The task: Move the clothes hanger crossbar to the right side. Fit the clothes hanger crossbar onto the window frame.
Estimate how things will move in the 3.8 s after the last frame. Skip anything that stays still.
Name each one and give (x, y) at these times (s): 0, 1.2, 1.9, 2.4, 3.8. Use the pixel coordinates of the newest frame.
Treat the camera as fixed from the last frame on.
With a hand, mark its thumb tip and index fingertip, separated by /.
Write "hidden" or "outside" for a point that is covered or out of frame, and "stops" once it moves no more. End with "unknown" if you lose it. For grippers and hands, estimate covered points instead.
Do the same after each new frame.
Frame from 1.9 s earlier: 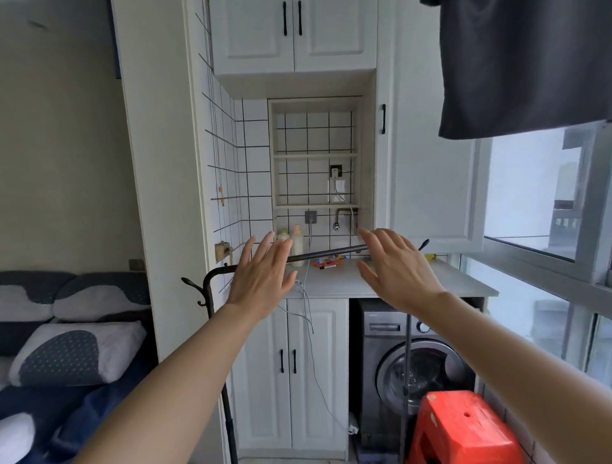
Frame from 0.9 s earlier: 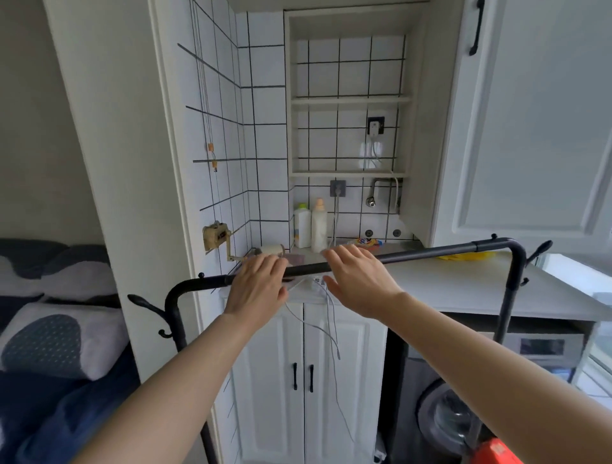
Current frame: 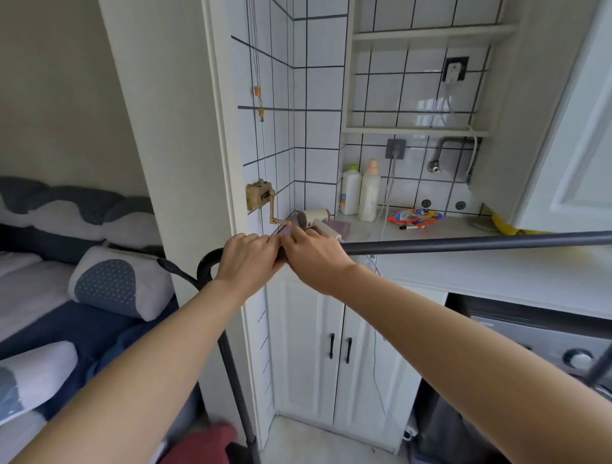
black metal clothes rack: (421, 246) (307, 402) hidden hidden hidden
left hand: (275, 259)/(263, 261) (102, 398)/(60, 404) unknown
right hand: (295, 252)/(289, 240) (133, 393)/(155, 380) unknown

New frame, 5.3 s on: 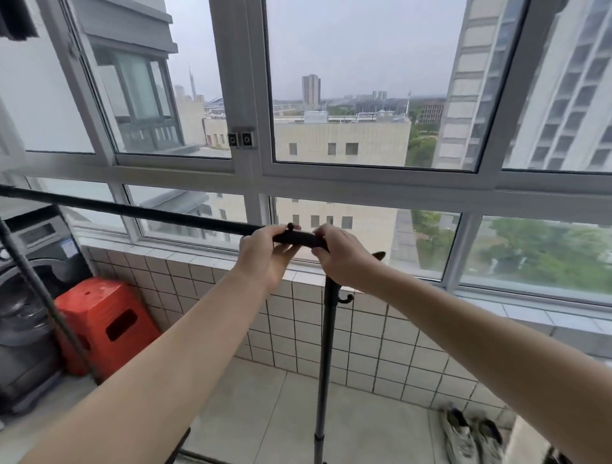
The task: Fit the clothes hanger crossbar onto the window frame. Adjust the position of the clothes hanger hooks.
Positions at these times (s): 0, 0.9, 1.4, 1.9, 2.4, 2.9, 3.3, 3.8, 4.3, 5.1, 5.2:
black metal clothes rack: (134, 211) (261, 189) (295, 178) (317, 184) (308, 186) (315, 179) (315, 179) (315, 179) (305, 185) (322, 179) (324, 178)
left hand: (289, 229)/(289, 225) (397, 186)/(387, 182) (426, 174)/(418, 172) (446, 181)/(439, 178) (445, 186)/(441, 190) (365, 201)/(364, 196) (258, 227)/(260, 219) (187, 206)/(185, 198) (179, 193)/(150, 182) (206, 181)/(187, 171) (210, 178)/(191, 166)
right hand: (314, 245)/(313, 240) (415, 194)/(412, 188) (441, 181)/(437, 176) (460, 189)/(456, 181) (457, 193)/(453, 174) (401, 199)/(395, 185) (293, 222)/(286, 211) (216, 192)/(212, 182) (189, 175)/(184, 159) (212, 160)/(204, 150) (215, 156)/(208, 147)

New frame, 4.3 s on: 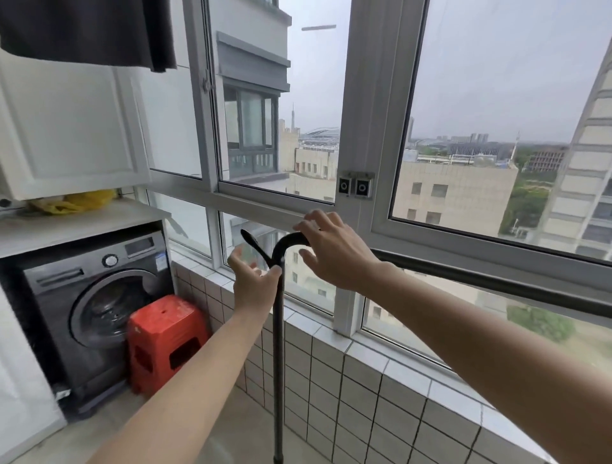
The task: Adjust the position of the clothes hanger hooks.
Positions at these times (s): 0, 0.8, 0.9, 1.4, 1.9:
black metal clothes rack: (454, 275) (476, 265) (478, 263) (486, 262) (484, 264)
left hand: (278, 268)/(245, 245) (313, 249)/(291, 231) (319, 243)/(297, 224) (328, 230)/(315, 217) (326, 230)/(314, 219)
right hand: (299, 249)/(296, 224) (330, 225)/(321, 209) (334, 219)/(326, 205) (339, 209)/(336, 196) (336, 209)/(333, 199)

